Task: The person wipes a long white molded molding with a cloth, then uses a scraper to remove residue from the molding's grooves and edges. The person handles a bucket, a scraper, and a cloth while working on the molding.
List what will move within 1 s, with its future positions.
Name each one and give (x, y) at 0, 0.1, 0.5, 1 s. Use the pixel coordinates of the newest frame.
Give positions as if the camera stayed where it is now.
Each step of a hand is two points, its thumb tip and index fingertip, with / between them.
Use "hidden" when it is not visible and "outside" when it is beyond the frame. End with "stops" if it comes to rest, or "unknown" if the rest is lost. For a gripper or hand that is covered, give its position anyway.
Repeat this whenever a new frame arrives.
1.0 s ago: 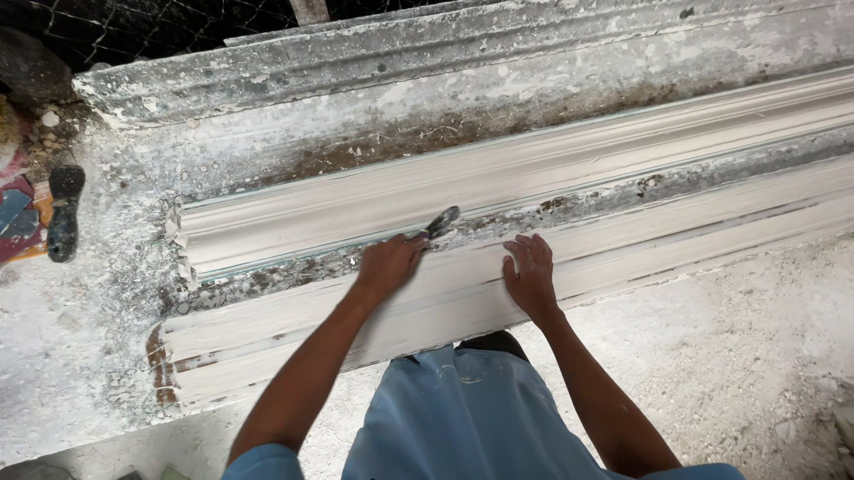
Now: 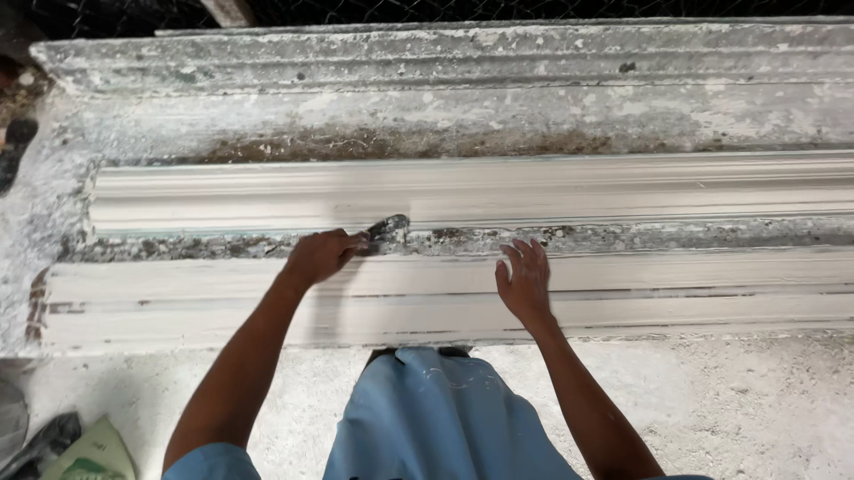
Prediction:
dark-handled scraper: (384, 229) (406, 232) (489, 238) (451, 255)
left hand: (356, 251)/(365, 241) (383, 254)/(392, 246) (469, 260)/(475, 251) (425, 280)/(425, 263)
right hand: (499, 266)/(504, 250) (500, 268)/(505, 251) (518, 275)/(526, 259) (526, 272)/(535, 253)

